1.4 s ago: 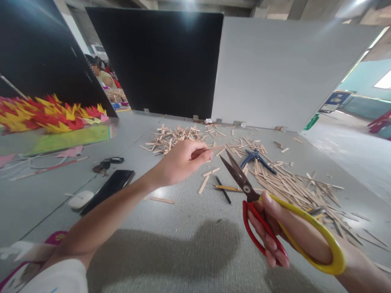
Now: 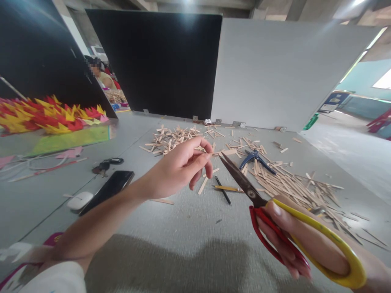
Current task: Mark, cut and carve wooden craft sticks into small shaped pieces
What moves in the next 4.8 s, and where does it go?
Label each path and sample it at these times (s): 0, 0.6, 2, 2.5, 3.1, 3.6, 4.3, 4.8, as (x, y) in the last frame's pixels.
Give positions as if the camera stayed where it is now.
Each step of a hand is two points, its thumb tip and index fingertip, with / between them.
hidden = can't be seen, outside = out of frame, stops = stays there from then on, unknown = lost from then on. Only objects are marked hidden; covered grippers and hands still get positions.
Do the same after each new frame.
scissors with red and yellow handles: (258, 201) (255, 206) (242, 210) (245, 207) (249, 205) (250, 204) (253, 203) (253, 202)
small notched wooden craft stick: (221, 153) (208, 157) (203, 161) (212, 157) (213, 155) (213, 158) (213, 156) (211, 155)
left hand: (210, 155)/(209, 160) (210, 151)/(206, 166) (209, 156)/(203, 171) (218, 162)/(216, 164) (219, 172)/(223, 154) (213, 174)/(219, 166) (222, 171)/(218, 160) (221, 168)/(217, 160)
right hand: (262, 204)/(283, 252) (254, 215)/(269, 245) (231, 216)/(255, 237) (236, 211)/(262, 246) (240, 210)/(285, 268) (242, 207)/(290, 267) (250, 206)/(278, 256) (250, 205)/(280, 259)

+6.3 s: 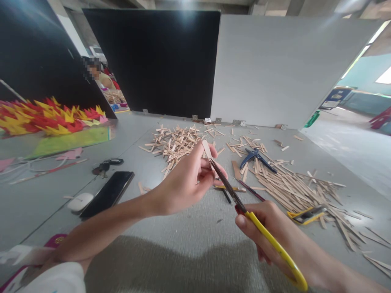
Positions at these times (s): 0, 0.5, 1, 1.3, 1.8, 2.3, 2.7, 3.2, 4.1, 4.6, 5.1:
scissors with red and yellow handles: (241, 208) (242, 207) (246, 206) (247, 204) (247, 200) (245, 203) (242, 206) (245, 208) (244, 202) (239, 202) (238, 202)
left hand: (217, 176)/(215, 162) (218, 174)/(216, 162) (213, 174)/(217, 164) (208, 172)/(223, 163) (216, 170)/(219, 161) (219, 173)/(216, 161) (221, 175)/(216, 160) (223, 175)/(216, 162) (218, 171)/(215, 159) stops
right hand: (223, 223)/(256, 237) (225, 213)/(256, 235) (236, 212)/(265, 244) (235, 210)/(281, 261) (250, 199)/(273, 249) (246, 202)/(266, 247) (237, 211)/(258, 247) (241, 212)/(267, 258) (240, 210)/(258, 236) (230, 207)/(251, 239) (228, 205)/(248, 234)

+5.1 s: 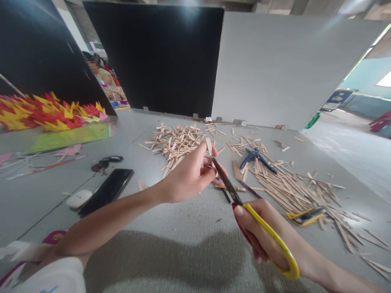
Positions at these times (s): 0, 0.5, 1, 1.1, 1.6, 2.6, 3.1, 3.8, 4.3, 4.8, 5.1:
scissors with red and yellow handles: (238, 202) (242, 203) (248, 201) (249, 198) (251, 190) (251, 194) (251, 195) (234, 192) (235, 189) (234, 193) (232, 197)
left hand: (219, 170)/(216, 161) (220, 172)/(217, 163) (210, 167)/(220, 167) (211, 166)/(220, 164) (211, 154)/(217, 165) (217, 154)/(205, 171) (213, 152)/(214, 153) (213, 154)/(213, 155) (211, 151)/(211, 153) (213, 149)/(211, 153) (214, 148)/(213, 153)
right hand: (229, 205)/(248, 234) (228, 208)/(262, 244) (243, 198)/(280, 250) (245, 195)/(276, 242) (247, 188)/(278, 240) (234, 208)/(269, 228) (235, 208)/(268, 229) (222, 201)/(246, 220) (230, 193)/(245, 216) (222, 204)/(246, 222) (222, 206)/(247, 224)

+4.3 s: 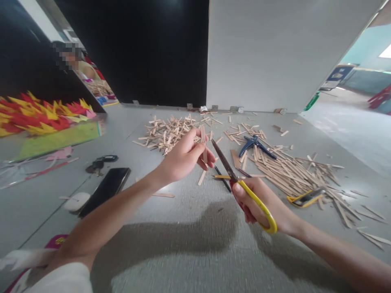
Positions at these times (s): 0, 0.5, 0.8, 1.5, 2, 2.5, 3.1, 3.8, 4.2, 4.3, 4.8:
scissors with red and yellow handles: (235, 179) (233, 183) (232, 187) (237, 184) (228, 188) (241, 179) (246, 187) (255, 203) (254, 203) (255, 203) (248, 203)
small notched wooden craft stick: (204, 143) (206, 140) (208, 142) (210, 143) (203, 139) (207, 135) (211, 143) (206, 145) stops
left hand: (208, 142)/(207, 144) (208, 139)/(207, 143) (209, 138)/(209, 143) (210, 137)/(204, 142) (216, 136)/(213, 146) (215, 134)/(212, 132) (211, 131)/(216, 139) (210, 135)/(220, 141) (210, 136)/(219, 146) (210, 136)/(218, 147) (213, 139)/(218, 152)
right hand: (229, 184)/(246, 204) (221, 196)/(247, 210) (222, 198)/(248, 211) (231, 192)/(253, 210) (217, 201)/(248, 216) (238, 190)/(259, 209) (251, 202)/(258, 219) (258, 223)/(252, 226) (258, 222)/(252, 226) (258, 220)/(252, 226) (242, 214)/(268, 229)

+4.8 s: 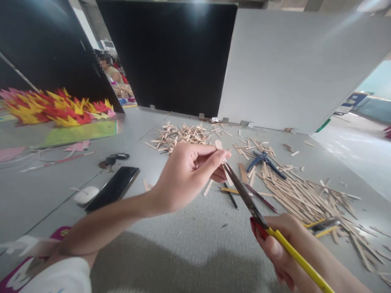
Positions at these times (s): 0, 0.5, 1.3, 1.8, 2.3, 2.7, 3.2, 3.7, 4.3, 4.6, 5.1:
scissors with red and yellow handles: (261, 224) (257, 223) (271, 218) (268, 217) (264, 216) (266, 215) (250, 204) (260, 198) (260, 198) (263, 199) (278, 211)
small notched wooden craft stick: (224, 160) (224, 160) (230, 154) (228, 156) (228, 153) (227, 159) (220, 165) (223, 160) (228, 152) (226, 151) (231, 155)
left hand: (231, 153)/(233, 166) (232, 155)/(234, 168) (231, 172)/(242, 158) (229, 172)/(240, 163) (232, 170)/(234, 167) (225, 167)/(222, 175) (210, 169)/(212, 176) (212, 163)/(210, 170) (224, 153)/(220, 169) (223, 147)/(219, 167) (226, 163)/(234, 169)
right hand: (258, 235)/(280, 257) (249, 236)/(272, 254) (271, 237)/(288, 268) unknown

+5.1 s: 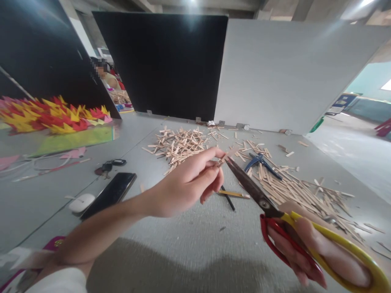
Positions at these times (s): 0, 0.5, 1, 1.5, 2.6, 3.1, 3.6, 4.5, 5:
scissors with red and yellow handles: (271, 212) (271, 209) (268, 203) (263, 193) (257, 197) (267, 199) (270, 198) (252, 207) hidden
small notched wooden craft stick: (224, 158) (227, 160) (228, 162) (225, 157) (225, 161) (225, 161) (228, 160) (225, 153) (226, 147)
left hand: (220, 166)/(228, 171) (219, 167)/(229, 173) (218, 168)/(231, 174) (217, 162)/(219, 172) (212, 160)/(217, 170) (216, 163)/(222, 173) (217, 160)/(224, 171) (211, 155)/(217, 164) (213, 156)/(220, 157)
right hand: (296, 220)/(291, 261) (296, 210)/(294, 252) (291, 202)/(294, 236) (274, 195)/(296, 235) (246, 211)/(272, 218) (301, 202)/(287, 233) (297, 191)/(290, 231) (237, 219)/(268, 227) unknown

